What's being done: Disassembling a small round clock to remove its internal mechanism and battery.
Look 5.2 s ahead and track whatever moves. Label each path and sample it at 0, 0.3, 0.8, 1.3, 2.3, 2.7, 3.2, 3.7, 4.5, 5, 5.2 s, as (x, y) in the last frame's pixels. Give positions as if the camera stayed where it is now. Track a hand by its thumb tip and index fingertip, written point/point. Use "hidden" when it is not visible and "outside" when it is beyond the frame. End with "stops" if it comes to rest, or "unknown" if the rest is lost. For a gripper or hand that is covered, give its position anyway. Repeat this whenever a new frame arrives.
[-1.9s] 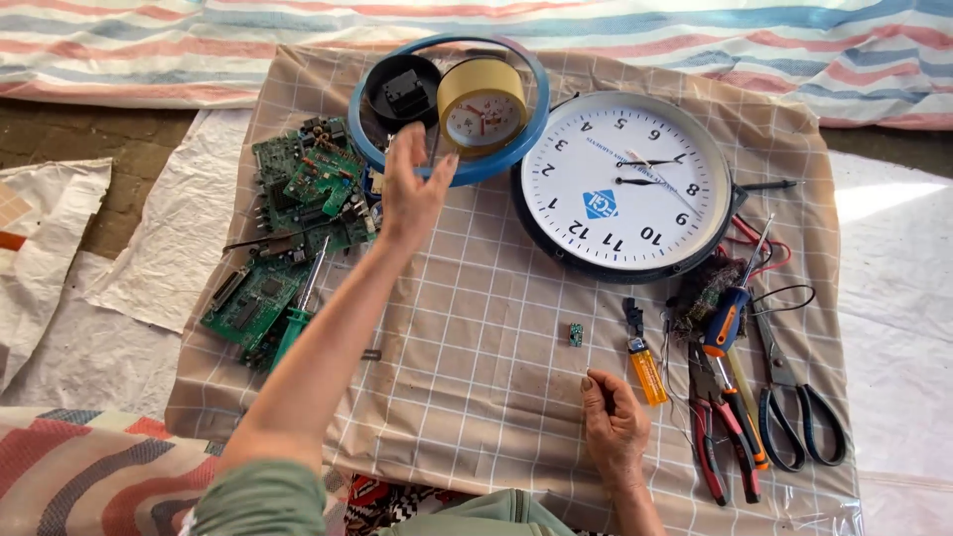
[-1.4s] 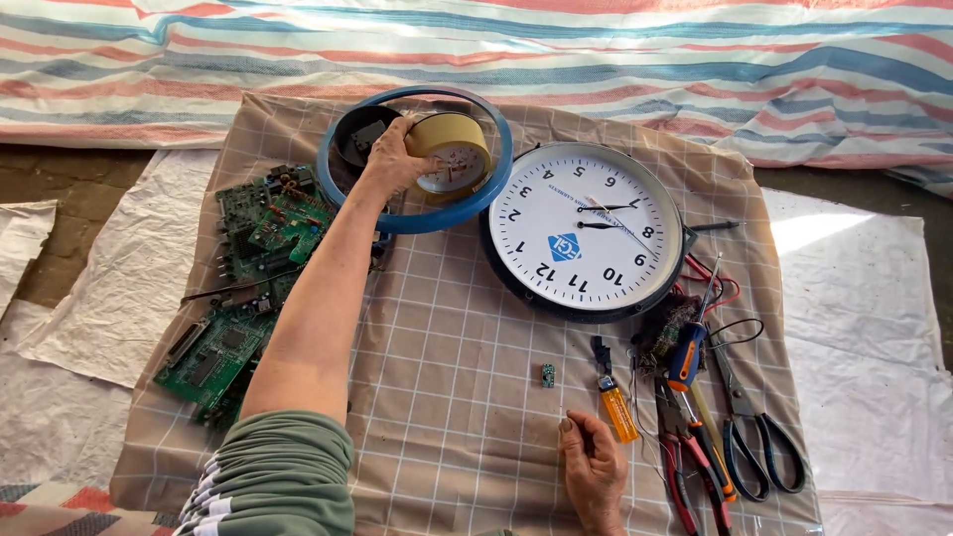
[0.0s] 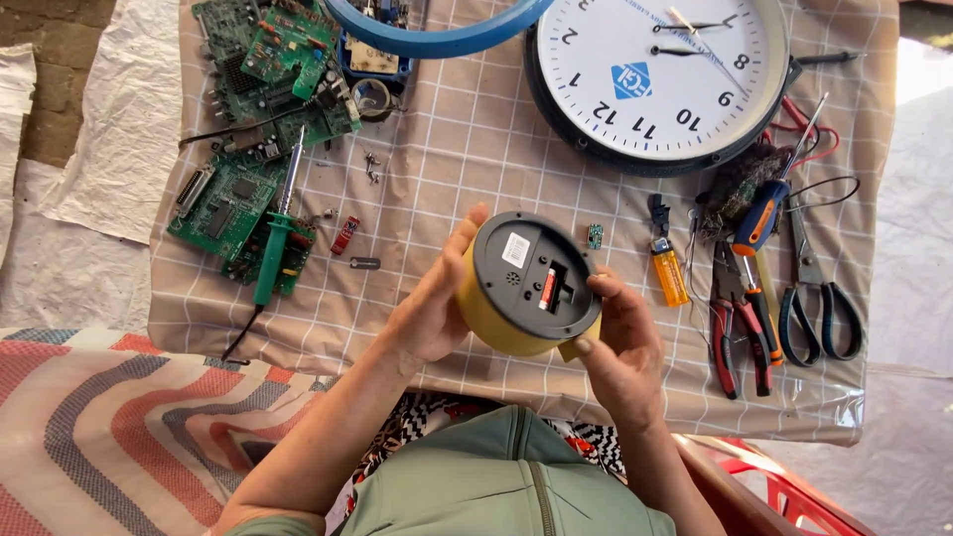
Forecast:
small yellow round clock body: (521, 290) (519, 286) (506, 260) (517, 258) (515, 259) (515, 260) (513, 258) (510, 256) (528, 243) stops
black round clock back cover: (536, 274) (524, 278) (508, 252) (520, 252) (518, 252) (518, 253) (516, 252) (514, 249) (529, 236) stops
left hand: (452, 254)/(492, 207) (461, 245)/(492, 221) (432, 197)/(465, 196) (479, 208)/(496, 196) (469, 194)/(491, 195) (473, 198)/(495, 199) (464, 198)/(489, 208) (446, 221)/(479, 202) (476, 207)/(494, 184) stops
right hand: (574, 343)/(599, 281) (535, 348)/(578, 278) (515, 329)/(534, 290) (507, 309)/(527, 274) (493, 320)/(512, 279) (528, 284)/(536, 263) (490, 313)/(510, 277) (490, 306)/(507, 277) (481, 281)/(514, 263) (601, 250)/(597, 228) (587, 248)/(588, 224)

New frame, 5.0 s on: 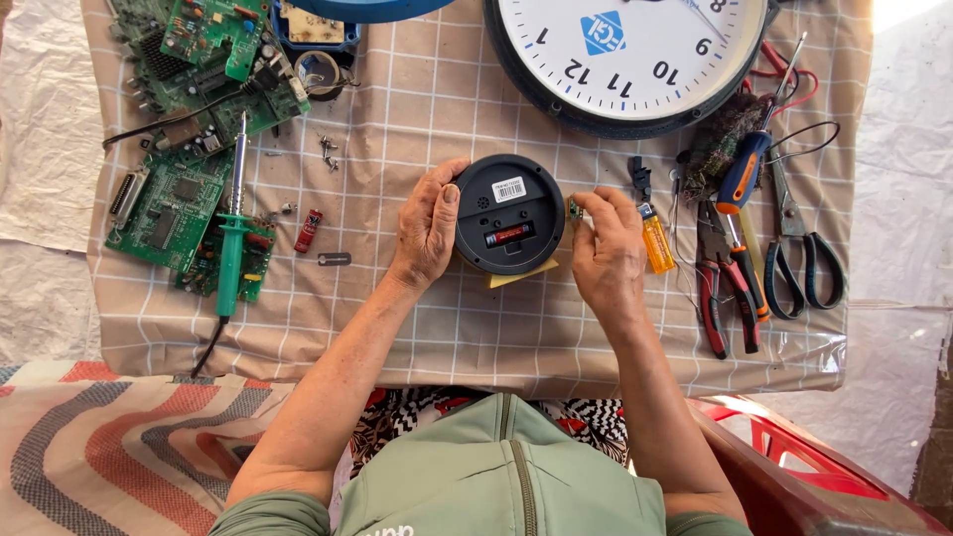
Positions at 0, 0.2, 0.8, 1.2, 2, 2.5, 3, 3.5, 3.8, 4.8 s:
tiny green circuit board with copper coil: (573, 208) (572, 213) (623, 210) (566, 254) (497, 302) (341, 260) stops
black angular plastic piece: (639, 176) (639, 176) (639, 176) (639, 176) (639, 176) (639, 176) (639, 176) (641, 171) (653, 177) (316, 279)
left hand: (451, 187)/(465, 162) (452, 186)/(464, 162) (451, 187)/(461, 164) (452, 195)/(453, 172) (485, 317)/(487, 292) (341, 267)/(335, 259) (335, 267)/(332, 254) (412, 287)/(411, 277) (426, 301)/(425, 290) (330, 276)/(318, 264)
right hand: (582, 222)/(577, 199) (568, 220)/(567, 194) (638, 212)/(628, 204) (586, 264)/(576, 251) (515, 304)/(506, 293) (504, 319)/(495, 312) (518, 315)/(512, 307) (635, 192)/(654, 174) (657, 191)/(664, 175) (554, 299)/(555, 289)

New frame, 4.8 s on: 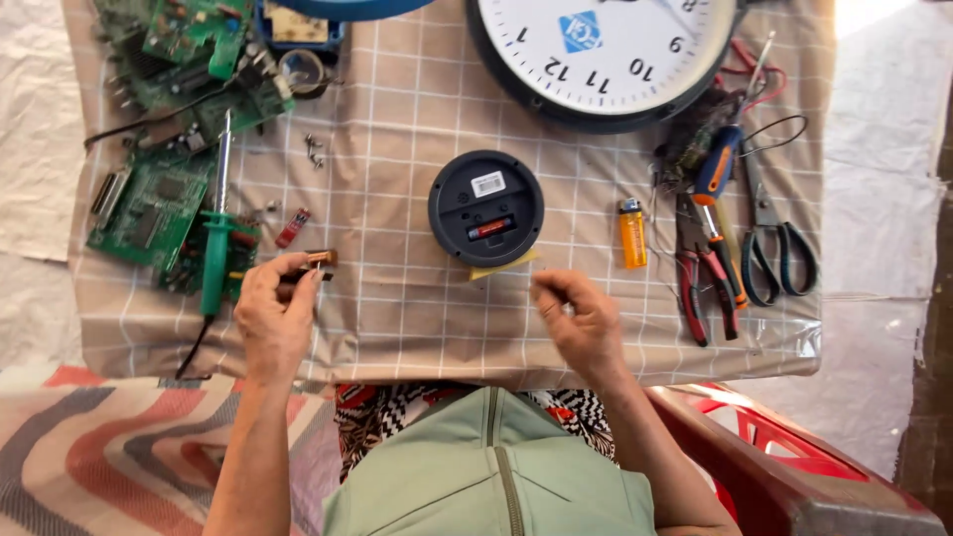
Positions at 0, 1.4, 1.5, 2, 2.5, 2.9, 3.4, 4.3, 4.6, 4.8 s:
tiny dark plastic part: hidden hidden hidden (700, 158) (509, 314) (454, 332) (330, 273) hidden hidden hidden
left hand: (312, 272)/(300, 260) (414, 323)/(411, 304) (416, 322)/(415, 302) (429, 317)/(425, 300) (480, 338)/(484, 306) (454, 333)/(453, 318) (327, 275)/(321, 272) stops
right hand: (534, 289)/(535, 279) (676, 154)/(678, 135) (676, 151)/(688, 127) (700, 158)/(707, 152) (514, 318)/(507, 301) (458, 341)/(449, 320) (667, 252)/(678, 224) (677, 185)/(667, 175) (696, 168)/(683, 164) (686, 171)/(684, 164)

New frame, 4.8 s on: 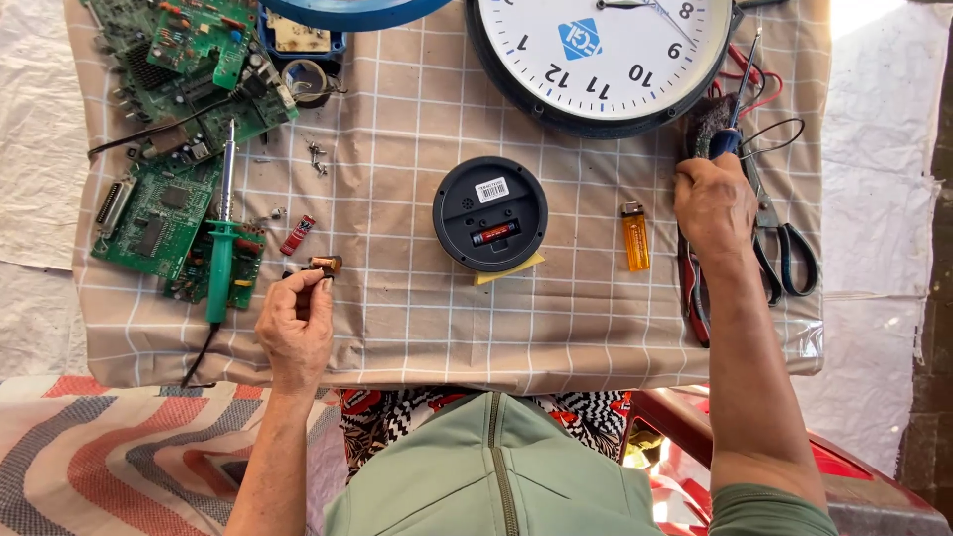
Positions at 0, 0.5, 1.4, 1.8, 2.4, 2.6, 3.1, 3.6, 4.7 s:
left hand: (322, 280)/(317, 277) (321, 280)/(318, 277) (296, 299)/(297, 288) (437, 344)/(436, 332) (320, 283)/(318, 280) (318, 276)/(313, 274) (311, 234)/(303, 214) (371, 241)/(369, 231) (462, 212)/(455, 184)
right hand: (682, 176)/(680, 169) (664, 176)/(673, 177) (600, 280)/(594, 282) (453, 337)/(443, 339) (463, 320)/(458, 312) (468, 318)/(464, 310) (467, 320)/(463, 311) (466, 320)/(462, 310) (555, 265)/(559, 245)

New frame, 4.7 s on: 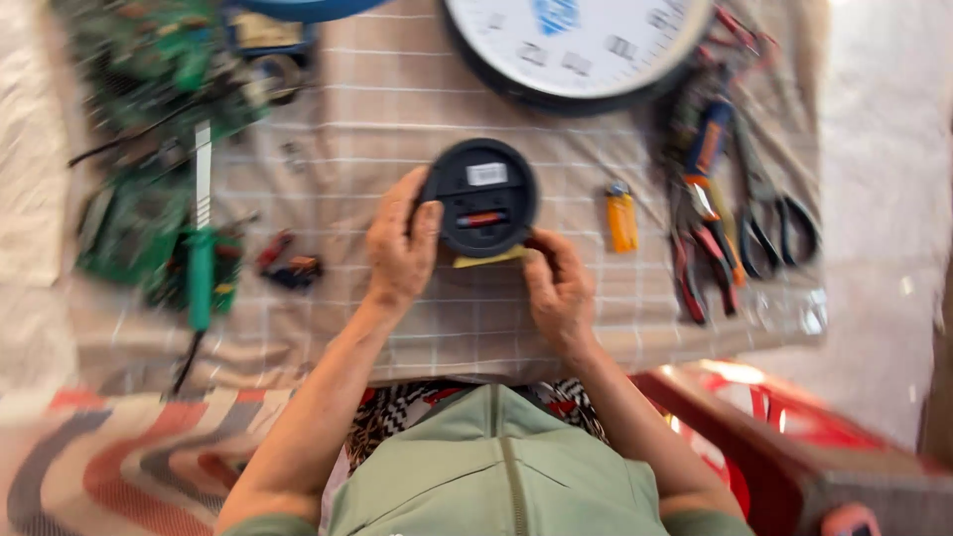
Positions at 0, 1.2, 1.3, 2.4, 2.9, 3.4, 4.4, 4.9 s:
left hand: (431, 203)/(424, 174) (442, 202)/(426, 176) (434, 198)/(424, 175) (427, 223)/(415, 199) (466, 273)/(447, 260) stops
right hand: (532, 252)/(535, 231) (531, 251)/(533, 229) (528, 254)/(525, 229) (480, 261)/(483, 230) (477, 258)/(485, 246) (444, 246)/(446, 226) (450, 256)/(456, 237) (458, 252)/(471, 236)

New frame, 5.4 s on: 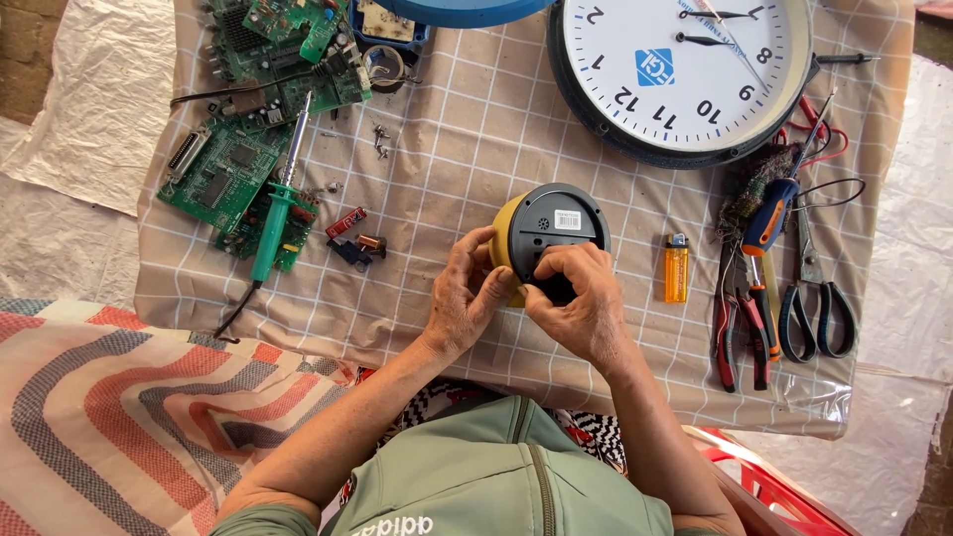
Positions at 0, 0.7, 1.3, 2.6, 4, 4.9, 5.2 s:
black round clock back cover: (560, 241) (557, 244) (553, 242) (558, 251) (655, 229) (655, 229) (664, 229)
left hand: (514, 271)/(496, 229) (514, 276)/(503, 215) (497, 274)/(499, 214) (498, 272)/(507, 212) (509, 272)/(517, 219) (506, 271)/(510, 219) (493, 272)/(493, 221)
right hand: (526, 288)/(538, 279) (523, 291)/(539, 289) (512, 283)/(536, 289) (590, 206)/(596, 203) (672, 192)/(666, 206) (695, 248)/(688, 256) (703, 250)/(695, 259)

